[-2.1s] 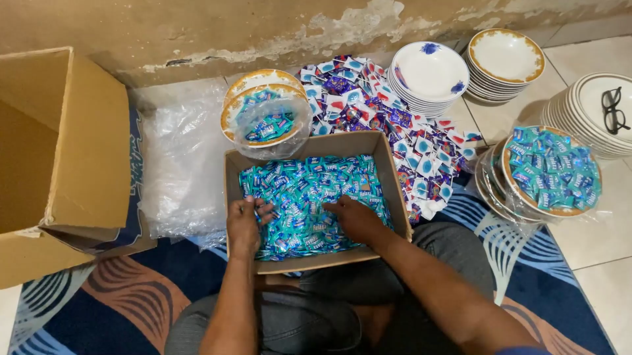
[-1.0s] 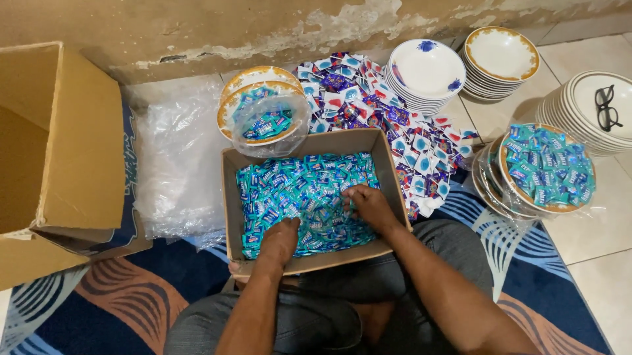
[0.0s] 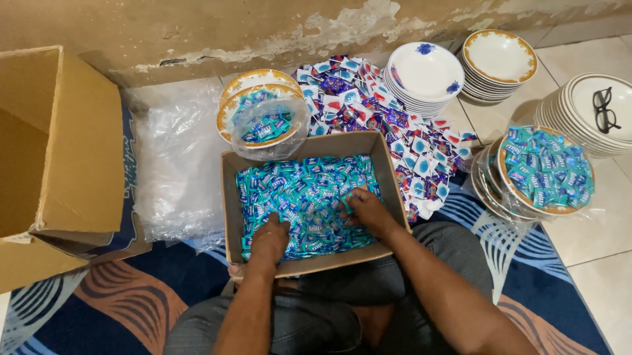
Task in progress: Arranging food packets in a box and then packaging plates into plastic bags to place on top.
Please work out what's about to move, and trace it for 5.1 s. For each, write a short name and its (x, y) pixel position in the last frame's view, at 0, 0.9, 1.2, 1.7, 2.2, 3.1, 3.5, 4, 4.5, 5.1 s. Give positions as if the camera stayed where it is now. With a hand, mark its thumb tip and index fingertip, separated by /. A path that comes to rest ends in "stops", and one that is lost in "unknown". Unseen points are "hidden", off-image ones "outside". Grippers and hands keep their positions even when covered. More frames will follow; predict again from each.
handful of teal candy packets: (265, 214) (268, 217) (261, 220) (257, 173) hidden hidden hidden hidden hidden hidden
handful of teal candy packets: (348, 206) (344, 213) (342, 216) (308, 167) hidden hidden hidden hidden hidden hidden
handful of teal candy packets: hidden hidden hidden hidden hidden (265, 223) (255, 219) (268, 222) (280, 225) (278, 224)
left hand: (283, 234)/(286, 230) (253, 198)/(265, 199) (252, 205)/(253, 202) (235, 154)/(249, 159) (228, 127)/(240, 130) (269, 221)/(271, 219) (251, 213)/(246, 205) (282, 229)/(285, 217) (290, 221)/(286, 224) (288, 219)/(283, 216)
right hand: (347, 198)/(342, 202) (338, 231)/(335, 225) (342, 216)/(341, 217) (324, 141)/(308, 156) (333, 110)/(302, 121) (353, 215)/(347, 203) (355, 219)/(350, 223) (355, 207)/(363, 210) (366, 193)/(360, 194) (358, 208)/(355, 210)

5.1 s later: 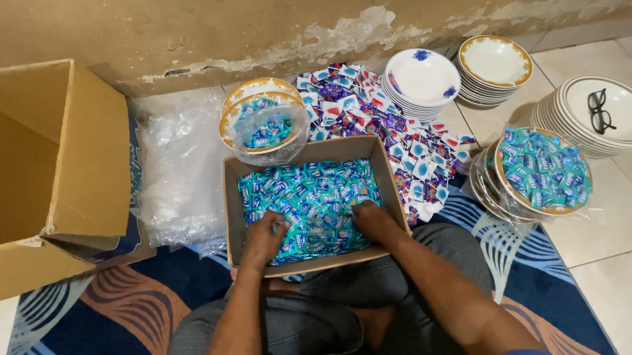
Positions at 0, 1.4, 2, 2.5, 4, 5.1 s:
handful of teal candy packets: (278, 228) (264, 218) (254, 212) (255, 132) hidden hidden
handful of teal candy packets: (355, 207) (353, 205) (319, 194) (275, 129) hidden hidden
handful of teal candy packets: hidden hidden hidden hidden (291, 236) (276, 227)
left hand: (288, 223)/(282, 220) (243, 204)/(268, 199) (227, 200)/(248, 198) (229, 104)/(239, 117) (292, 241)/(293, 238) (279, 243)/(289, 242)
right hand: (357, 212)/(354, 213) (352, 199)/(350, 204) (338, 170)/(313, 184) (295, 95)/(288, 115) (350, 214)/(346, 205) (367, 184)/(359, 198)

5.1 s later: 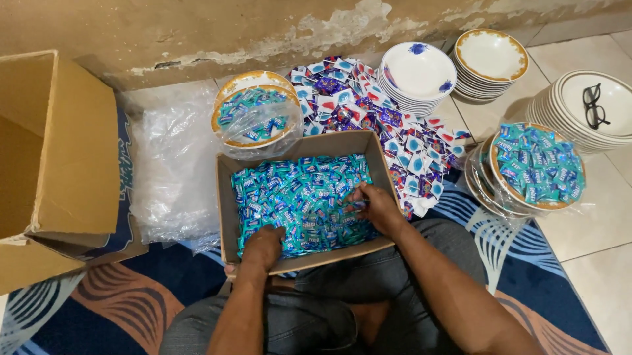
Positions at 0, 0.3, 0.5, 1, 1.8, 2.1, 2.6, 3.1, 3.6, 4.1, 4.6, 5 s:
handful of teal candy packets: (271, 226) (266, 223) (259, 223) (264, 223) (273, 222) (265, 216) (262, 217) (248, 139) hidden hidden hidden hidden
handful of teal candy packets: (357, 204) (357, 204) (357, 204) (356, 204) (352, 206) (350, 207) (347, 213) (277, 138) hidden hidden hidden hidden
left hand: (274, 241)/(284, 240) (275, 219)/(273, 223) (255, 214)/(249, 212) (283, 248)/(288, 240) (275, 219)/(280, 203) (260, 208)/(267, 199) (247, 201)/(261, 202) (220, 122)/(233, 134) (238, 90)/(239, 109) (270, 210)/(269, 215) (266, 209)/(267, 210) (279, 234)/(285, 228)
right hand: (363, 182)/(355, 196) (351, 216)/(342, 210) (352, 228)/(350, 228) (355, 185)/(347, 196) (340, 225)/(342, 228) (347, 201)/(347, 204) (342, 198)/(340, 203) (295, 110)/(273, 125) (315, 99)/(284, 114) (339, 194)/(334, 193) (335, 214)/(336, 215) (358, 186)/(354, 183)

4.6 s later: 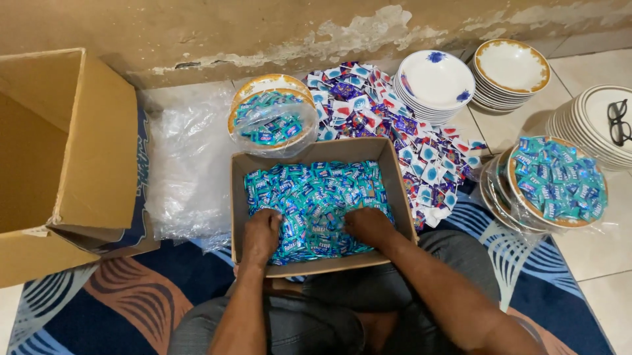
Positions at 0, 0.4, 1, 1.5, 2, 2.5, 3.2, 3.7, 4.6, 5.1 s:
handful of teal candy packets: hidden hidden (248, 210) (262, 211) (275, 213) (274, 220) (284, 216) (292, 214) (314, 230) (301, 228)
handful of teal candy packets: hidden (365, 199) (367, 201) (368, 203) hidden hidden (362, 203) (365, 206) (356, 216) (351, 219)
left hand: (277, 214)/(277, 215) (288, 238)/(294, 233) (250, 208)/(242, 202) (294, 249)/(300, 242) (273, 217)/(275, 210) (278, 216)/(281, 217) (295, 231)/(294, 232) (296, 223)/(290, 204) (316, 238)/(312, 230) (304, 233)/(300, 225)
right hand: (345, 222)/(346, 224) (370, 195)/(366, 192) (362, 219)/(358, 221) (373, 191)/(365, 197) (348, 227)/(332, 222) (352, 225)/(343, 223) (385, 176)/(353, 191) (384, 176)/(360, 192) (351, 204)/(352, 207) (356, 219)/(349, 217)

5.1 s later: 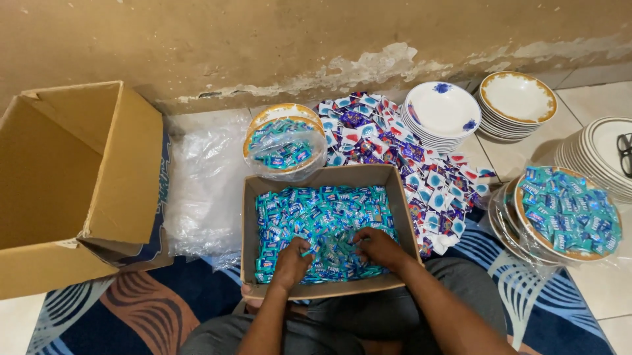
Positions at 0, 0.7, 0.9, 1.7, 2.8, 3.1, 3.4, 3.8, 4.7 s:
handful of teal candy packets: (307, 250) (284, 206) (279, 163) hidden hidden hidden hidden hidden hidden
handful of teal candy packets: (357, 244) (330, 219) (303, 161) hidden hidden hidden hidden hidden hidden
handful of teal candy packets: hidden hidden hidden hidden hidden hidden (296, 237) (279, 246) hidden
left hand: (310, 256)/(306, 248) (274, 185)/(277, 191) (264, 144)/(268, 157) (292, 259)/(296, 251) (294, 248)/(301, 237) (295, 266)/(308, 261) (298, 237)/(305, 231) (270, 229)/(285, 229) (298, 256)/(296, 255)
right hand: (361, 243)/(354, 241) (324, 209)/(317, 213) (320, 135)/(308, 148) (365, 226)/(364, 221) (363, 235)/(368, 233) (366, 232)/(365, 230) (360, 242)/(341, 228) (358, 259)/(350, 246) (372, 231)/(381, 231)

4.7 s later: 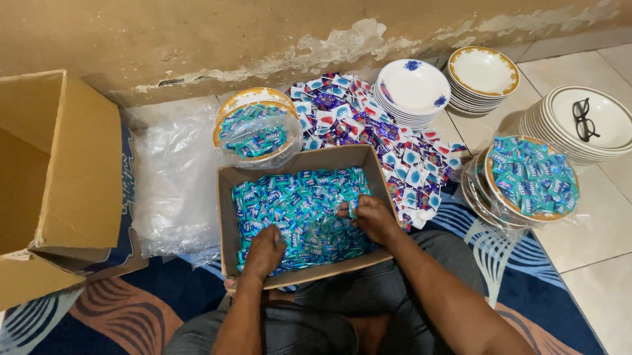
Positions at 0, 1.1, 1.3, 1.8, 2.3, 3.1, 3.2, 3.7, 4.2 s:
handful of teal candy packets: hidden (248, 228) (249, 227) (253, 179) (252, 137) hidden hidden hidden hidden
handful of teal candy packets: (352, 209) (348, 219) (353, 217) (298, 181) hidden hidden hidden hidden hidden
left hand: (280, 243)/(278, 243) (230, 214)/(247, 209) (231, 212)/(247, 212) (224, 168)/(247, 167) (225, 127)/(236, 127) (279, 241)/(283, 225) (286, 247)/(293, 230) (263, 228)/(258, 224) (279, 236)/(276, 230)
right hand: (352, 212)/(361, 211) (347, 212)/(347, 221) (353, 201)/(347, 208) (322, 148)/(289, 162) (309, 116)/(286, 129) (341, 227)/(333, 224) (343, 219)/(337, 213) (351, 216)/(341, 209) (336, 226)/(341, 227)

